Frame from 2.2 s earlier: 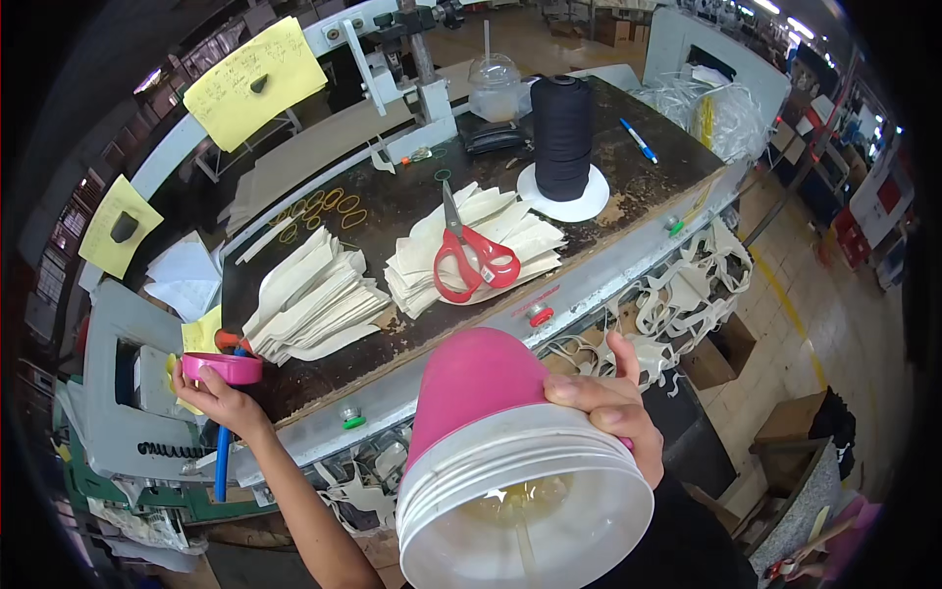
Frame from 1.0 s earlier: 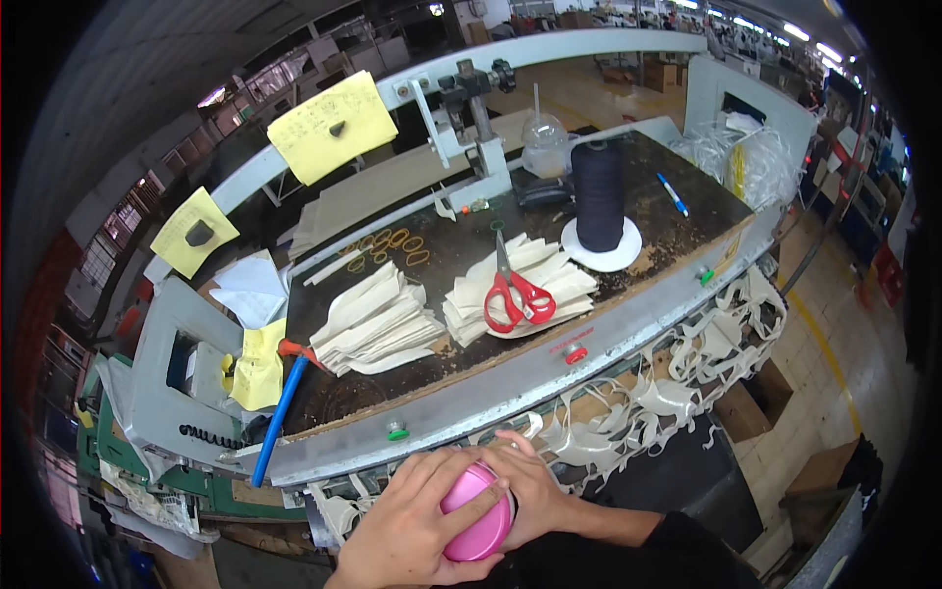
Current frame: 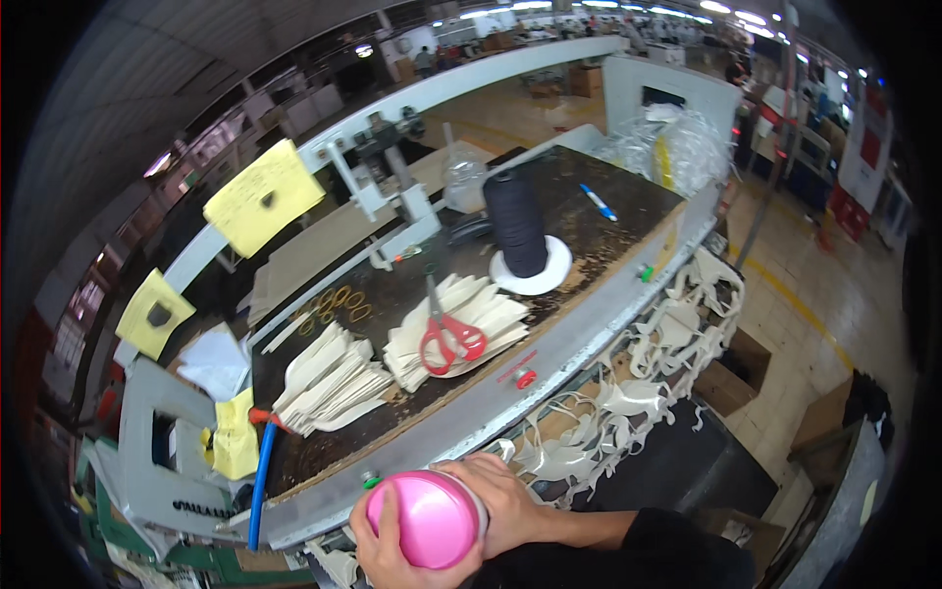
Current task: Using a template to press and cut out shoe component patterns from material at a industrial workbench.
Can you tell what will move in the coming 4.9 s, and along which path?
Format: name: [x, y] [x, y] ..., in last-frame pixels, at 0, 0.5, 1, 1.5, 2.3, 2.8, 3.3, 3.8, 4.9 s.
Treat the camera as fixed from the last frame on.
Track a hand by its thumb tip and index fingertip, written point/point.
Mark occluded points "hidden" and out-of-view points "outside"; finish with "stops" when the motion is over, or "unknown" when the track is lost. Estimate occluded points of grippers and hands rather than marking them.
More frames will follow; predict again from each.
pink drink jug: [474, 515] [497, 534] [465, 505] [490, 497] outside outside [703, 585] [719, 566] [725, 555]
pink jug lid: [424, 518] [477, 537] [473, 501] [488, 498] outside outside outside [774, 560] [772, 543]
left hand: [479, 540]/[396, 484] outside/[488, 549] [457, 548]/[424, 471] [539, 563]/[506, 482] outside outside outside outside/[804, 575] outside/[815, 550]
right hand: [449, 544]/[436, 474] [503, 579]/[447, 513] [488, 578]/[457, 496] [486, 568]/[516, 490] outside outside/[658, 582] outside/[787, 556] outside/[808, 520] outside/[809, 518]

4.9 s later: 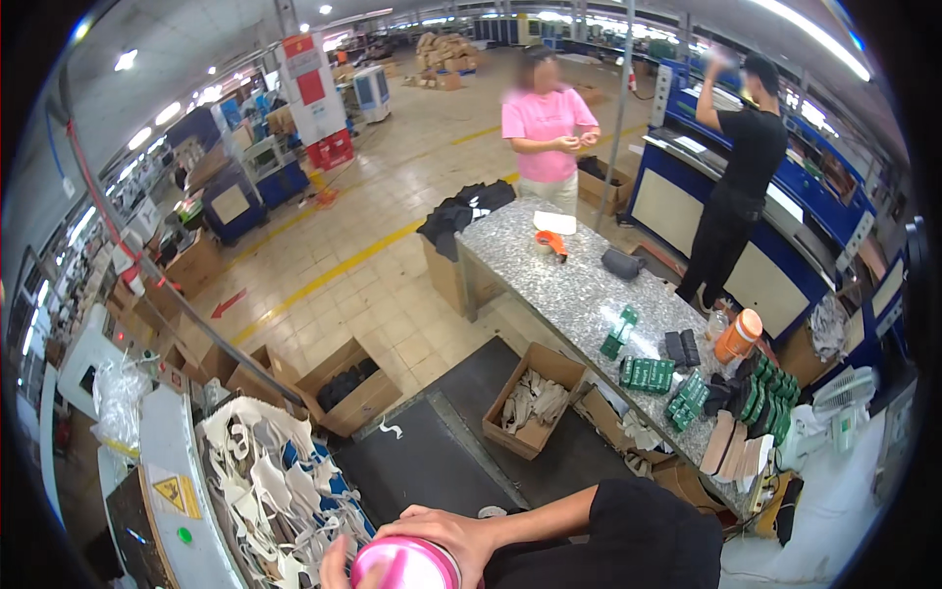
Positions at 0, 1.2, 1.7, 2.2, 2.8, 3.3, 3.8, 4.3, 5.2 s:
pink drink jug: [442, 560] [135, 552] [108, 547] stops
cream material sheet with cutouts: [277, 501] [277, 501] [277, 501] outside outside outside outside stops
right hand: outside/[377, 542] [449, 580]/[438, 569] outside outside outside outside/[376, 583] outside outside outside

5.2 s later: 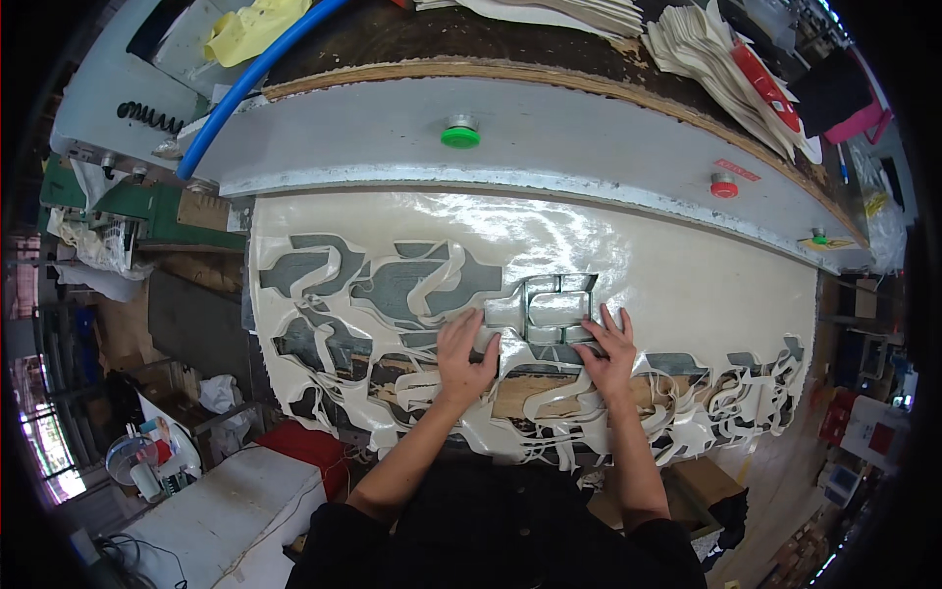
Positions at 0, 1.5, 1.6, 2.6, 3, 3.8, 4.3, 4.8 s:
cream material sheet with cutouts: [530, 324] [530, 324] [530, 324] [530, 324] [530, 324] [572, 313] [559, 304] [564, 301]
sliding cutting board: [523, 398] [523, 398] [523, 398] [523, 398] [523, 398] [543, 374] [540, 380] [539, 372]
left hand: [496, 337]/[480, 311] [493, 345]/[476, 316] [493, 345]/[476, 316] [486, 342]/[469, 315] [486, 339]/[470, 312] [433, 301]/[414, 316] [487, 433]/[478, 411] [481, 430]/[476, 417]
right hand: [574, 345]/[583, 323] [575, 359]/[579, 335] [575, 359]/[580, 335] [568, 357]/[571, 334] [565, 356]/[577, 328] [517, 436]/[531, 412] [516, 430]/[530, 409] [523, 426]/[536, 411]

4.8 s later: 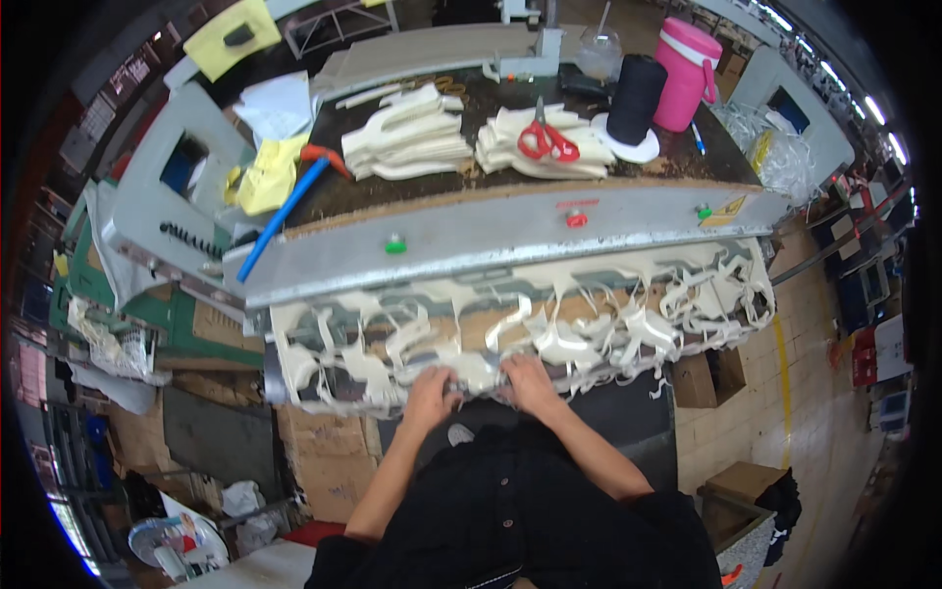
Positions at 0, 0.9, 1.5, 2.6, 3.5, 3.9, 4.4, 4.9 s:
green metal cutting die: hidden [435, 252] [435, 319] [517, 325] [494, 341] [499, 350] [517, 350] [448, 359]
cream material sheet with cutouts: [515, 324] [526, 349] stops
cut cream shoe piece: hidden hidden hidden [529, 312] [493, 347] [506, 353] [533, 359] [626, 312]
sliding cutting board: [486, 328] [505, 370] stops
left hand: [460, 396]/[450, 378] [443, 244]/[437, 243] [421, 315]/[415, 315] [506, 331]/[495, 333] [459, 343]/[479, 343] [462, 350]/[486, 349] [514, 364]/[526, 364] [437, 347]/[440, 358]
right hand: [498, 391]/[502, 371] [527, 305]/[532, 297] [530, 316]/[545, 301] [532, 362]/[533, 362] [521, 386]/[519, 365] [522, 384]/[523, 366] [530, 370]/[536, 392] [634, 306]/[609, 319]

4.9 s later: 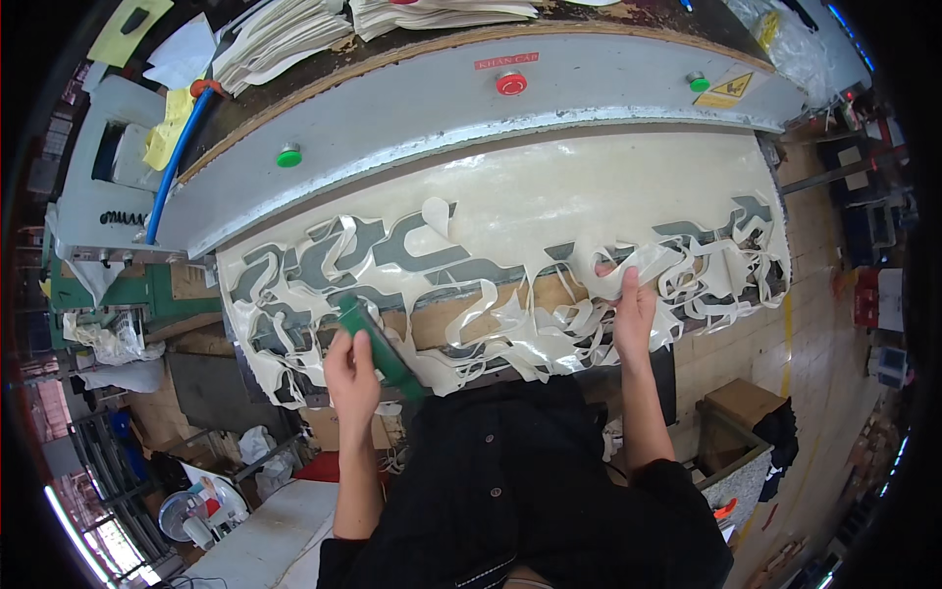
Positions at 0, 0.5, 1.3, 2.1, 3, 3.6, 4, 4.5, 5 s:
green metal cutting die: [378, 348] [419, 314] [419, 314] [416, 310] [412, 340] [524, 199] [531, 193] [460, 193] [451, 205]
cut cream shoe piece: [618, 271] [551, 303] [502, 318] [227, 288] hidden hidden hidden hidden hidden
left hand: [365, 332]/[373, 341] [493, 335]/[503, 309] [503, 353]/[516, 323] [236, 292]/[231, 284] [404, 345]/[396, 293] [473, 256]/[467, 211] [455, 286]/[438, 248] [447, 283]/[426, 254] [439, 253]/[424, 235]
right hand: [629, 268]/[595, 274] [594, 271]/[558, 286] [525, 332]/[509, 320] [455, 341]/[442, 311] [451, 362]/[445, 339] [555, 235]/[546, 211] [536, 247]/[552, 221] [511, 220]/[505, 212] [510, 219]/[505, 214]

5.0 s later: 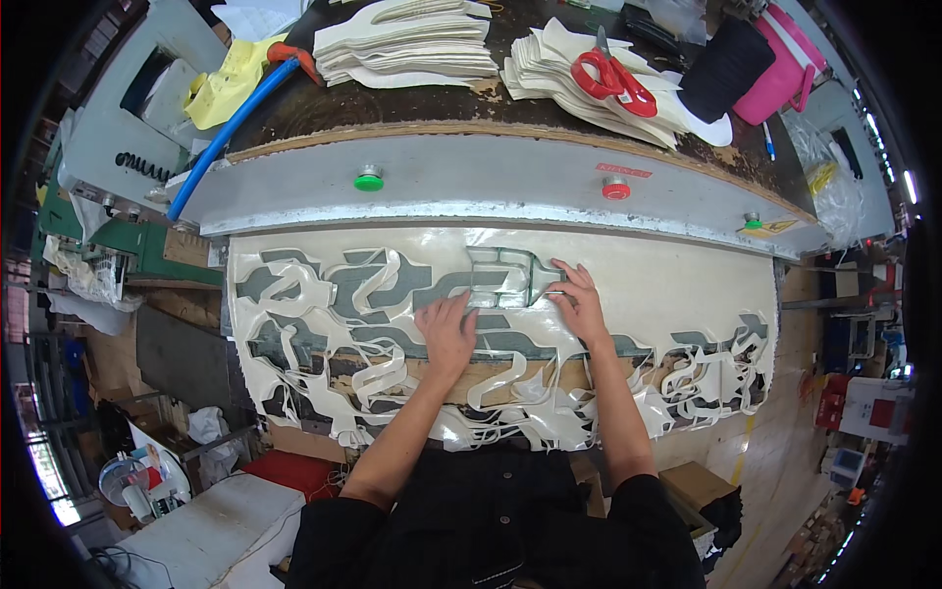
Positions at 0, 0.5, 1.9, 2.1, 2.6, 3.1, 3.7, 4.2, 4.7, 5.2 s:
green metal cutting die: [511, 278] [497, 282] [498, 278] [499, 272] [493, 247] [493, 247] [499, 291] [502, 290] [492, 273] hidden
cream material sheet with cutouts: [508, 331] [508, 331] [508, 331] [508, 331] [510, 312] [505, 318] [511, 341] [511, 341] [530, 327] [557, 323]
sliding cutting board: [493, 381] [493, 381] [493, 381] [493, 381] [479, 324] [478, 336] [481, 391] [481, 391] [488, 352] [520, 329]
left hand: [476, 313]/[465, 292] [462, 315]/[455, 303] [461, 312]/[457, 299] [460, 308]/[456, 292] [398, 243]/[395, 240] [452, 313]/[451, 307] [461, 324]/[454, 308] [458, 326]/[452, 308] [359, 219]/[343, 225] [454, 388]/[445, 370]
right hand: [549, 297]/[546, 291] [557, 297]/[544, 289] [552, 292]/[550, 287] [551, 288]/[549, 282] [508, 398]/[510, 379] [511, 417]/[511, 395] [543, 307]/[543, 296] [542, 310]/[544, 295] [497, 426]/[497, 406] [486, 405]/[491, 384]

